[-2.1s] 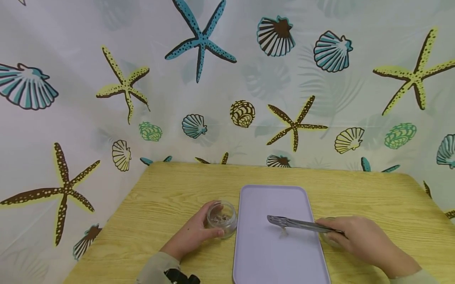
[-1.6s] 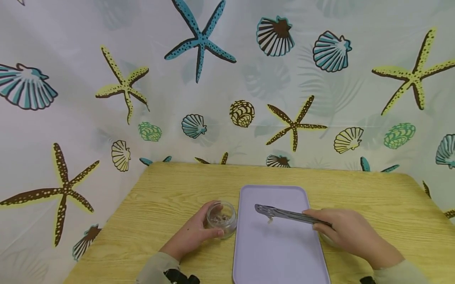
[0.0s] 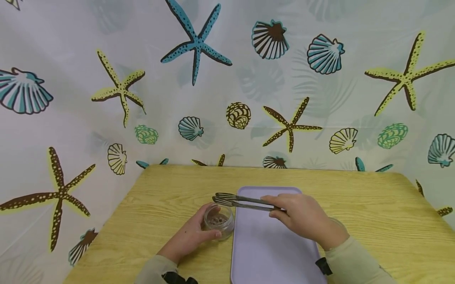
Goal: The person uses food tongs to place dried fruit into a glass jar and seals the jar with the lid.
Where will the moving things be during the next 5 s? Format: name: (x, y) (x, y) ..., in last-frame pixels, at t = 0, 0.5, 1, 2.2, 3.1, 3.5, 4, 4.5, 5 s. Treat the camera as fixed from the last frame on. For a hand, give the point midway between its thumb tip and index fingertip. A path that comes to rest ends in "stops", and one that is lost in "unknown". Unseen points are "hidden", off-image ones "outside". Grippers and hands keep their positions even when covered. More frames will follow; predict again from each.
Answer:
metal food tongs: (257, 204) (271, 203) (300, 202) (373, 215) (372, 226) stops
right hand: (249, 201) (262, 200) (287, 198) (349, 208) (346, 216) (323, 211) (312, 223) (306, 219) (303, 212)

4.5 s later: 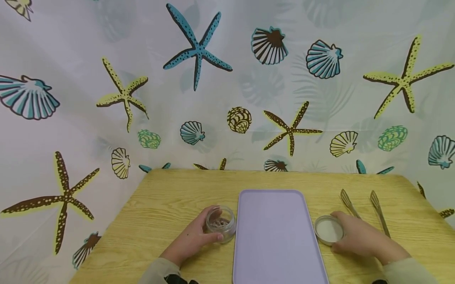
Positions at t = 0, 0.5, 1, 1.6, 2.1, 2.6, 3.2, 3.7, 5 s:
round beige jar lid: (329, 230) (328, 225) (311, 215) (260, 212) (241, 215) (226, 220) stops
right hand: (308, 222) (305, 215) (289, 206) (246, 204) (225, 206) (213, 211) (211, 210) (214, 214) (211, 210)

